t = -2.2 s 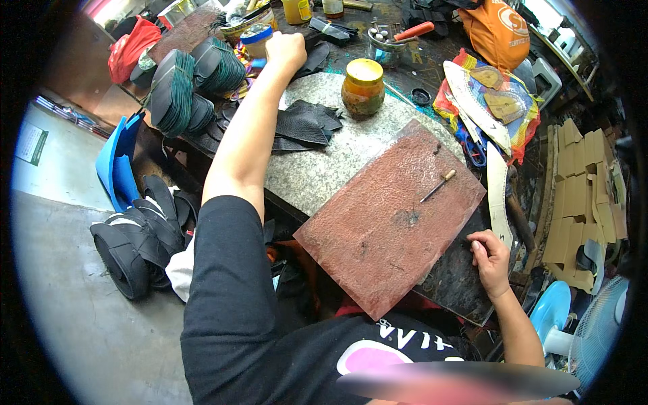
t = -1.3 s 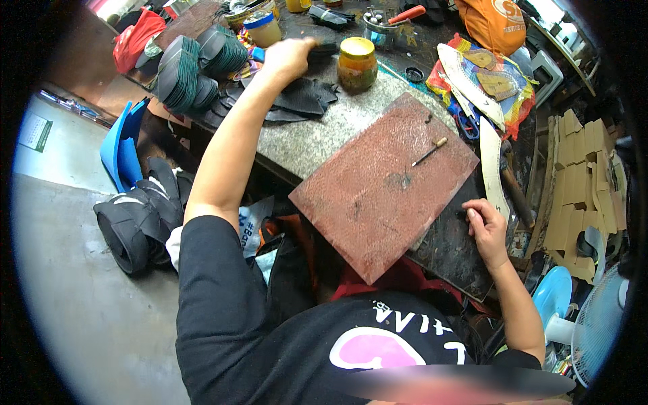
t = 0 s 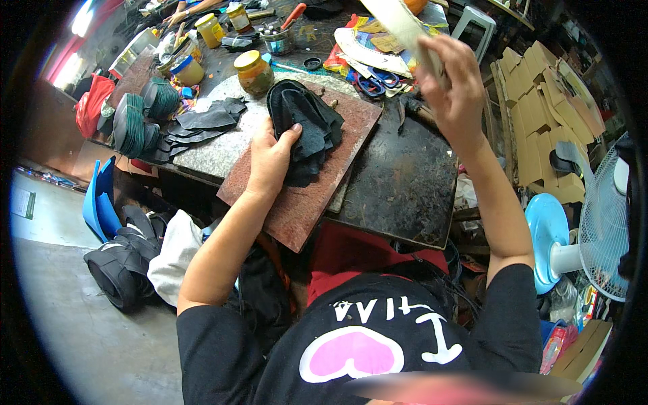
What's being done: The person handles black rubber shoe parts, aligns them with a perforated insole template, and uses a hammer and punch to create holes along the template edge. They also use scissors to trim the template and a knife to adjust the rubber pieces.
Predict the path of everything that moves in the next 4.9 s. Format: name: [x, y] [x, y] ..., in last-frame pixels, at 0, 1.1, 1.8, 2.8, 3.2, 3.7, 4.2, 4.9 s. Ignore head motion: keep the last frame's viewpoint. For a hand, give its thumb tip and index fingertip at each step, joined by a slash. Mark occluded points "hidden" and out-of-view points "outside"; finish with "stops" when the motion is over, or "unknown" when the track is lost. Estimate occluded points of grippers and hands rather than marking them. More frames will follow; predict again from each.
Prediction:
stack of black shoe pieces: [305, 128] [307, 129] [303, 129] [301, 127] [353, 115] [402, 152] [398, 159] [405, 142]
long curved white template: [403, 25] [359, 25] [363, 62] hidden hidden hidden hidden hidden
hammer: [423, 113] [423, 113] [431, 106] [449, 111] stops
left hand: [299, 127]/[296, 115] [299, 126]/[296, 116] [296, 123]/[294, 113] [294, 119]/[293, 109] [340, 132]/[333, 108] [398, 147]/[395, 135] [391, 159]/[395, 142] [395, 171]/[394, 146]
right hand: [424, 62]/[426, 36] [377, 49]/[369, 32] [447, 119]/[435, 99] [372, 252]/[349, 197] [442, 157]/[394, 147] [446, 171]/[456, 126] [428, 154]/[435, 124] [395, 216]/[381, 171]

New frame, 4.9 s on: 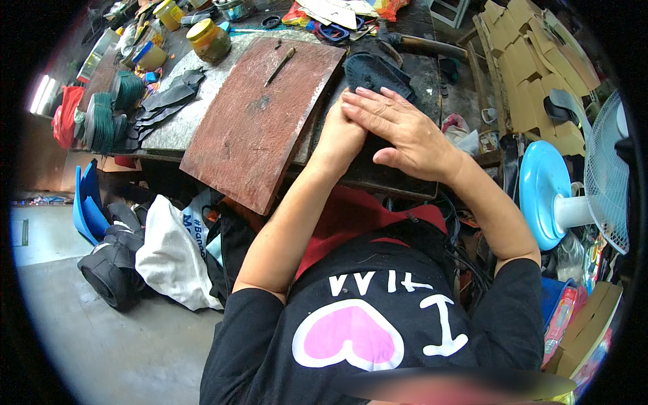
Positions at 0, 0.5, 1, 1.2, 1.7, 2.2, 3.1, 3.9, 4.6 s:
stack of black shoe pieces: [377, 83] [378, 83] [378, 98] [371, 100] [383, 97] [434, 38] [309, 94] [271, 104] [306, 77]
reddish-brown cutting board: [261, 119] [261, 119] [261, 119] [261, 119] [261, 119] [261, 119] [261, 119] [258, 113] [253, 108]
left hand: [369, 115]/[366, 90] [369, 115]/[369, 90] [370, 114]/[377, 92] [356, 98]/[366, 88] [355, 75]/[379, 84] [324, 77]/[355, 76] [299, 89]/[277, 69] [267, 113]/[226, 106] [298, 70]/[276, 54]
right hand: [372, 162]/[351, 114] [374, 148]/[359, 101] [379, 114]/[372, 85] [377, 133]/[363, 108] [392, 133]/[376, 78] [435, 60]/[431, 27] [392, 124]/[377, 95] [349, 118]/[349, 73] [339, 218]/[316, 165]

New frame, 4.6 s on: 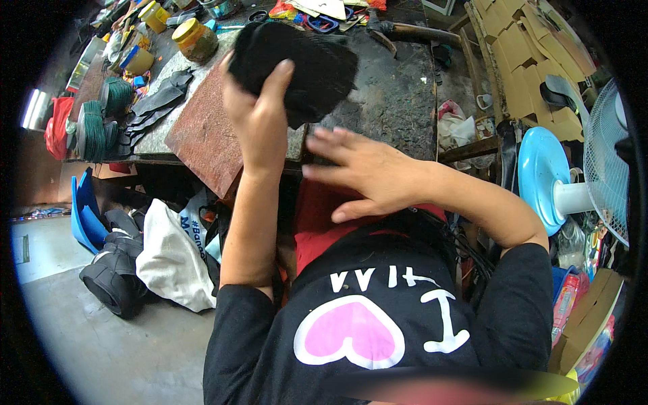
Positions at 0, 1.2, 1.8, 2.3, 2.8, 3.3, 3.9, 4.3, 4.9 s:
stack of black shoe pieces: [295, 71] [372, 98] stops
reddish-brown cutting board: [238, 109] [238, 109] [238, 109] [238, 109] [241, 91] [243, 91] [249, 93] stops
glue jar with yellow lid: [194, 42] [194, 42] [194, 42] [194, 42] [194, 42] [194, 42] [211, 37] [202, 37] [205, 32]
left hand: [286, 64]/[263, 49] [351, 131]/[347, 119] [176, 188]/[178, 180] [161, 203]/[164, 168] [268, 139]/[247, 108] [231, 148]/[226, 124] [223, 28]/[192, 21] [229, 46]/[217, 32] [217, 39]/[179, 36]
right hand: [336, 213]/[311, 160] [427, 90]/[423, 57] [453, 91]/[426, 84] [464, 82]/[428, 79] [314, 48]/[301, 26] [283, 37]/[280, 25] [277, 38]/[284, 28] [186, 44]/[179, 37] [231, 29]/[224, 19]

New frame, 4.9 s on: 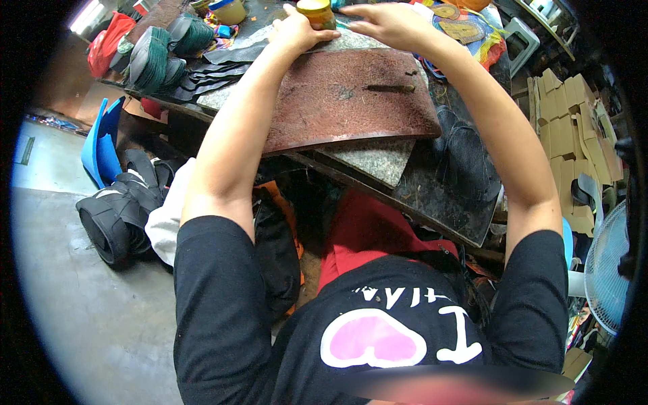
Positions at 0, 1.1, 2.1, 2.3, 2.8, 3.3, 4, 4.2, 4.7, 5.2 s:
stack of black shoe pieces: [466, 157] [466, 157] [466, 157] [466, 157] [466, 157] [466, 157] [462, 171] [457, 170] [474, 169] [421, 185]
glue jar with yellow lid: [317, 16] [295, 15] stops
left hand: [328, 29]/[288, 6] [304, 99]/[283, 67] [296, 94]/[286, 63] [296, 94]/[288, 63] [280, 90]/[278, 63] [444, 191]/[459, 175] [444, 184]/[439, 164] [444, 189]/[439, 169] [462, 162]/[456, 119] [409, 186]/[415, 161]
right hand: [356, 29]/[350, 15] [393, 145]/[398, 107] [357, 28]/[353, 22] [411, 84]/[403, 71] [486, 78]/[480, 55] [467, 158]/[471, 130] [479, 155]/[490, 136] [463, 172]/[476, 152] [486, 157]/[495, 149] [476, 186]/[473, 170]

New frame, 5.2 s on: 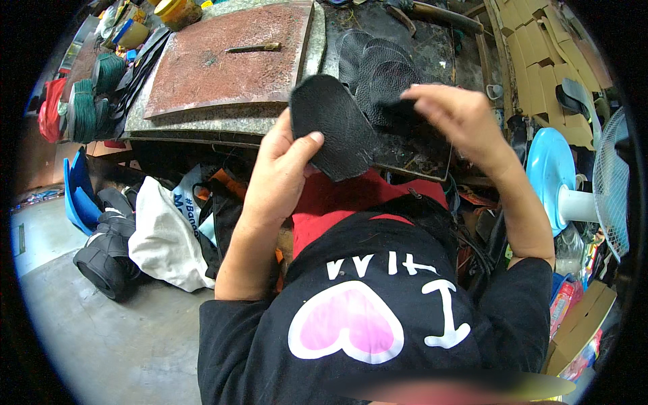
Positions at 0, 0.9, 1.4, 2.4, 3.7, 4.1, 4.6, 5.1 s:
stack of black shoe pieces: [332, 128] [331, 142] [329, 139] [304, 124] [293, 99] [294, 97] [296, 97] [255, 95]
small pile of black shoe pieces: [380, 76] [380, 76] [380, 76] [380, 76] [380, 76] [360, 61] [362, 57] [358, 49]
left hand: [319, 133]/[324, 102] [320, 134]/[328, 118] [319, 139]/[321, 110] [291, 125]/[281, 93] [279, 95]/[277, 67] [283, 96]/[279, 67] [284, 95]/[280, 66] [239, 87]/[254, 68]
right hand: [417, 107]/[408, 90] [431, 72]/[421, 61] [396, 113]/[387, 88] [423, 113]/[403, 93] [463, 96]/[451, 74] [393, 92]/[378, 71] [440, 13]/outside [397, 63]/[370, 46]

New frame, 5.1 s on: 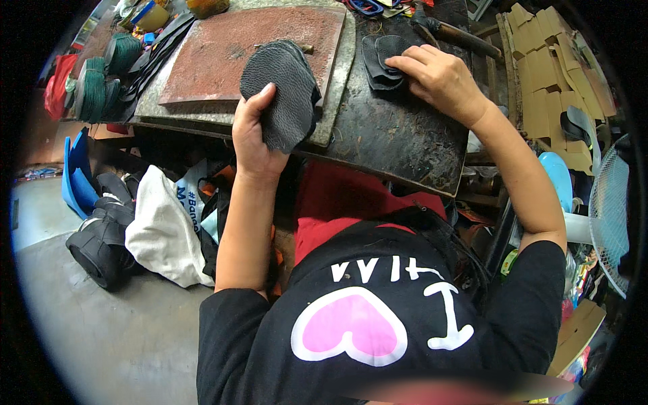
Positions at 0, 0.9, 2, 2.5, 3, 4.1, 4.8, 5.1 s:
stack of black shoe pieces: [280, 94] [292, 98] [318, 103] [320, 105] [350, 104] [215, 30] [197, 38] [197, 38]
small pile of black shoe pieces: [387, 63] [418, 147] [404, 64] stops
left hand: [266, 84]/[282, 68] [274, 91]/[284, 71] [308, 101]/[302, 77] [309, 102]/[303, 74] [339, 97]/[328, 52] [209, 35]/[201, 9] [351, 108]/[354, 84] [338, 100]/[336, 76]
right hand: [417, 80]/[395, 61] [454, 164]/[430, 163] [416, 102]/[414, 75] [403, 93]/[407, 64] [453, 57]/[458, 37] [436, 97]/[429, 82] [433, 53]/[429, 39] outside

